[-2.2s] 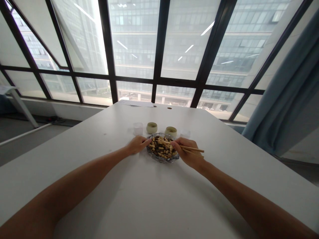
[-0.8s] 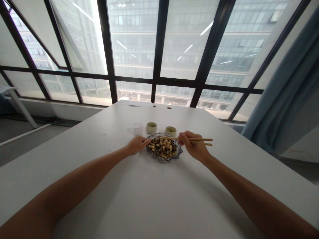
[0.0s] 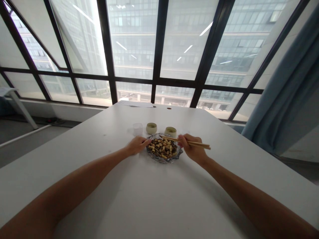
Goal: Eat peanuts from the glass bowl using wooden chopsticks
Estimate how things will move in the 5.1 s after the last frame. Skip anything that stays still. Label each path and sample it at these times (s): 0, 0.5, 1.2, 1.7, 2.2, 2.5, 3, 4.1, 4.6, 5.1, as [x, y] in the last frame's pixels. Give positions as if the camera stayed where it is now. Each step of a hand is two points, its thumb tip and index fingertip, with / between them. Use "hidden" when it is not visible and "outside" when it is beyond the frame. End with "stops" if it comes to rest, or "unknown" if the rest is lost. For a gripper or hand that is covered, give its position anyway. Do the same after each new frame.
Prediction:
pair of wooden chopsticks: [185, 141] [191, 135] [187, 141] [189, 143] [189, 141] [190, 141] [190, 140] [181, 127] [190, 137] [188, 139]
left hand: [152, 140]/[142, 146] [141, 130]/[136, 128] [139, 133]/[134, 124] [136, 132]/[138, 124] [140, 133]/[133, 123] [145, 129]/[137, 116] [153, 133]/[153, 124] [153, 134]/[154, 126] [145, 129]/[142, 121] [141, 134]/[131, 125]
right hand: [179, 136]/[179, 145] [192, 126]/[186, 135] [190, 133]/[184, 140] [192, 134]/[185, 141] [193, 134]/[186, 141] [194, 133]/[187, 140] [195, 133]/[187, 140] [177, 120]/[172, 129] [186, 127]/[182, 140] [184, 127]/[182, 140]

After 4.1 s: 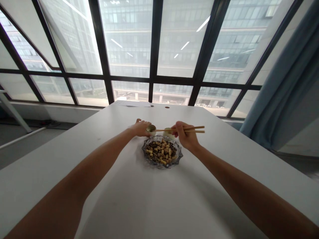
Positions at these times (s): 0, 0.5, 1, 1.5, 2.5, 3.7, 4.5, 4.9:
pair of wooden chopsticks: [180, 129] [190, 140] [188, 142] [185, 138] [195, 137] [200, 136] [192, 135] [197, 135]
left hand: [151, 136]/[152, 126] [142, 130]/[139, 122] [138, 136]/[128, 126] [136, 136]/[131, 132] [155, 130]/[151, 120] [171, 135]/[167, 126] [148, 134]/[145, 122] [151, 135]/[151, 125]
right hand: [175, 122]/[171, 131] [185, 129]/[182, 143] [183, 129]/[181, 143] [181, 131]/[178, 139] [187, 127]/[184, 139] [197, 121]/[193, 140] [189, 125]/[186, 136] [193, 123]/[188, 136]

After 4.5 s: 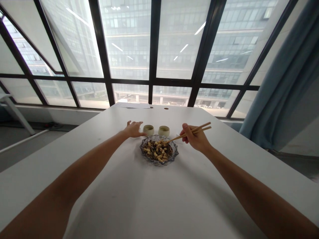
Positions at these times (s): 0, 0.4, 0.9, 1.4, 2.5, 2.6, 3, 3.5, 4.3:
left hand: [147, 134]/[144, 123] [149, 136]/[150, 126] [147, 136]/[145, 125] [133, 137]/[136, 127] [134, 136]/[128, 125] stops
right hand: [183, 124]/[181, 135] [186, 122]/[183, 135] [185, 123]/[183, 135] [181, 126]/[181, 136] [184, 122]/[182, 136] [183, 123]/[181, 136] [183, 122]/[182, 136] [180, 127]/[180, 137] [189, 119]/[186, 133]

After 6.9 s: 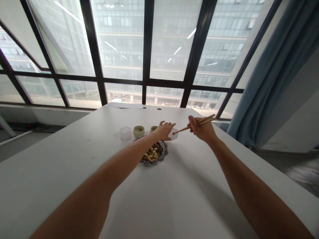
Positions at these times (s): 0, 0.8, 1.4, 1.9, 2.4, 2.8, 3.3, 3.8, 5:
pair of wooden chopsticks: [194, 125] [176, 138] [176, 140] [175, 153] [176, 150] [171, 150] [175, 147] stops
left hand: [170, 140]/[175, 124] [141, 128]/[143, 125] [130, 135]/[121, 123] [128, 136]/[122, 130] [129, 136]/[124, 134] [129, 136]/[124, 134] [129, 136]/[124, 134] [129, 137]/[124, 133] [126, 135]/[120, 132]
right hand: [188, 116]/[187, 127] [170, 126]/[172, 140] [174, 132]/[171, 141] [173, 147]/[169, 153] [176, 144]/[171, 150] [168, 145]/[166, 151] [179, 139]/[173, 146] [180, 138]/[174, 145] [182, 136]/[176, 145]

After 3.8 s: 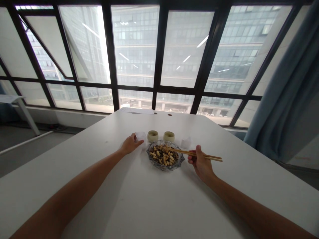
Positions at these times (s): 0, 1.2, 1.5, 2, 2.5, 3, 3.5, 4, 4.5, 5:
pair of wooden chopsticks: [192, 153] [193, 154] [195, 154] [192, 158] [196, 152] [200, 146] [204, 144] [200, 145] [196, 146] [204, 144]
left hand: [142, 141]/[138, 137] [140, 140]/[134, 137] [140, 137]/[131, 129] [156, 140]/[153, 129] [153, 141]/[156, 134] [155, 141]/[152, 134] [171, 140]/[166, 133] [169, 142]/[170, 133] [171, 141]/[172, 134] [172, 140]/[167, 134]
right hand: [197, 145]/[190, 153] [198, 144]/[192, 153] [200, 144]/[191, 152] [192, 152]/[186, 158] [202, 143]/[192, 149] [206, 139]/[196, 144] [211, 137]/[201, 142] [202, 140]/[195, 144] [191, 141]/[189, 147] [204, 130]/[197, 145]

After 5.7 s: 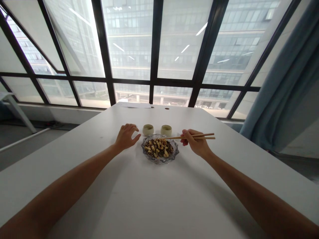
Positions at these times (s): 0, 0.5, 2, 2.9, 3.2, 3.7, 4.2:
pair of wooden chopsticks: [188, 137] [189, 136] [185, 141] [182, 144] [182, 144] [185, 141] [187, 136]
left hand: [139, 134]/[137, 132] [134, 133]/[125, 124] [136, 135]/[132, 129] stops
right hand: [183, 130]/[181, 138] [183, 130]/[182, 138] [179, 135]/[178, 143] [176, 139]/[178, 148] [175, 140]/[178, 149] [179, 134]/[179, 143] [187, 127]/[185, 135]

